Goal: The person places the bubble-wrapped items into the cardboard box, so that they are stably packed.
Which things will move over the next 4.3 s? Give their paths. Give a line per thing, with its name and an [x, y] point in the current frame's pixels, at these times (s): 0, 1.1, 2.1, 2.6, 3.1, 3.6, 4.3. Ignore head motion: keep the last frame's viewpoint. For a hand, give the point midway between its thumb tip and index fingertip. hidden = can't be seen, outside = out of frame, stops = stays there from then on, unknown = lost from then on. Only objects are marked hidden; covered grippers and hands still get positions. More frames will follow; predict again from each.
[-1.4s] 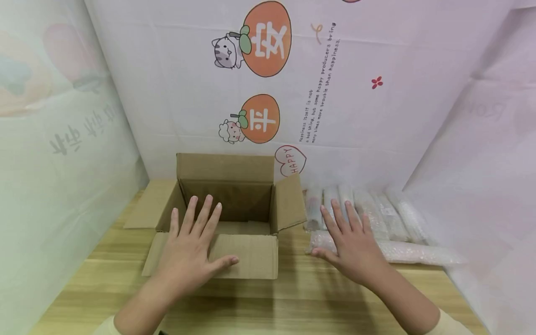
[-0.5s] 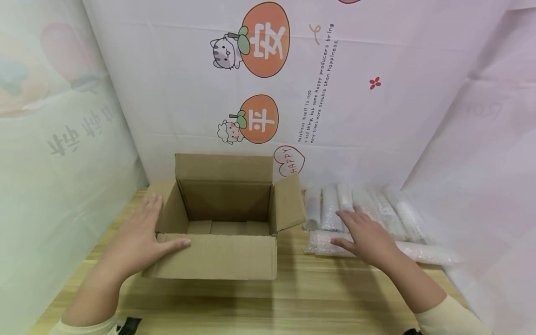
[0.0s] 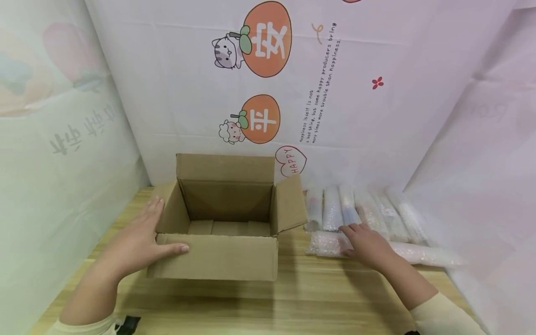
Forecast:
pink bubble-wrapped roll: [344, 245] [344, 243] [344, 179] [328, 156] [282, 138] [237, 140] [232, 173]
right hand: [346, 241] [346, 241] [348, 177] [332, 156] [288, 140] [247, 142] [240, 172]

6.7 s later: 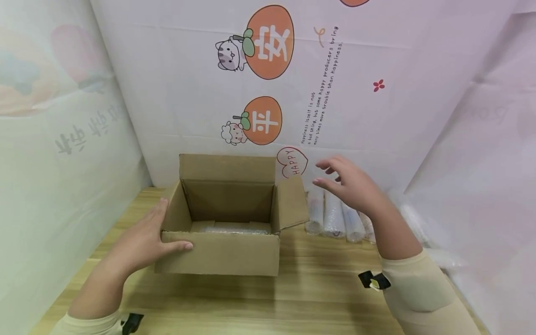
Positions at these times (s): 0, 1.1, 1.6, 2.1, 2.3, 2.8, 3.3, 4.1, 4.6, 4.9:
pink bubble-wrapped roll: [416, 255] [416, 255] [415, 255] [414, 259] [414, 260] [405, 259] [387, 241] [354, 204] [337, 180] [324, 172]
right hand: [319, 174] [389, 224] [411, 245] [415, 255] [415, 258] [406, 256] [386, 238] [357, 202] [342, 182] [329, 175]

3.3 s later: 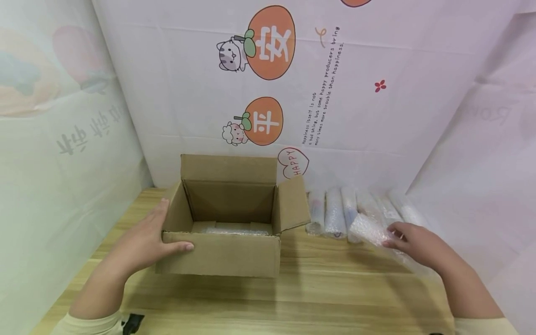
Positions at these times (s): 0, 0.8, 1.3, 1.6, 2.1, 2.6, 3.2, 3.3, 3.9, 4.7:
pink bubble-wrapped roll: [389, 242] [356, 204] [339, 181] [326, 173] [299, 158] [265, 152] [241, 162] [239, 165] [233, 182] [237, 223]
right hand: [388, 239] [358, 203] [343, 182] [330, 175] [303, 159] [271, 154] [244, 162] [240, 164] [236, 181] [234, 181]

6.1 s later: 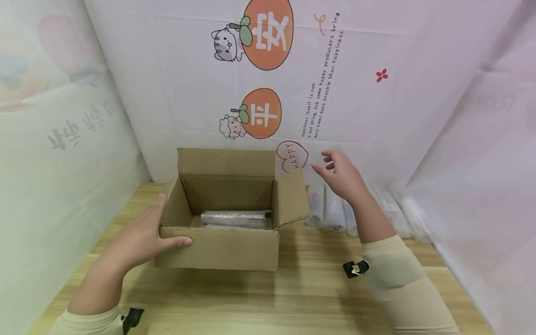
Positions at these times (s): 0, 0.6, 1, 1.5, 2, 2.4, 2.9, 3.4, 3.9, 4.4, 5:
bubble-wrapped pink and blue item: [316, 206] [316, 206] [315, 205] [315, 205] [315, 205] [315, 206] [315, 205] [322, 200] [324, 177] [316, 153] [275, 155]
right hand: [322, 158] [320, 187] [316, 196] [317, 201] [317, 202] [318, 203] [320, 202] [327, 191] [334, 173] [331, 155] [293, 156]

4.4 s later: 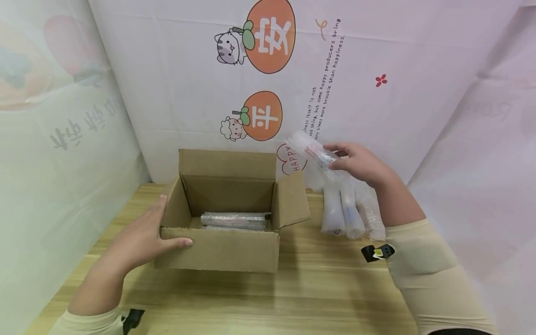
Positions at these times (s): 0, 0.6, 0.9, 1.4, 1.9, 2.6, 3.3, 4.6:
bubble-wrapped pink and blue item: [317, 155] [277, 156] [252, 173] [234, 205] [232, 221] [236, 229] stops
right hand: [331, 157] [294, 157] [268, 171] [247, 200] [241, 216] [252, 194] [308, 150] [336, 213]

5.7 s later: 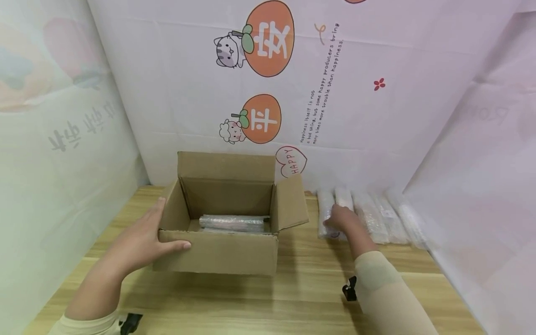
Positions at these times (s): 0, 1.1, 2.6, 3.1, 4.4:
bubble-wrapped bluish white item: [328, 213] [326, 197] [278, 145] [248, 166] [232, 216]
right hand: [334, 219] [337, 198] [300, 148] [268, 164] [250, 193]

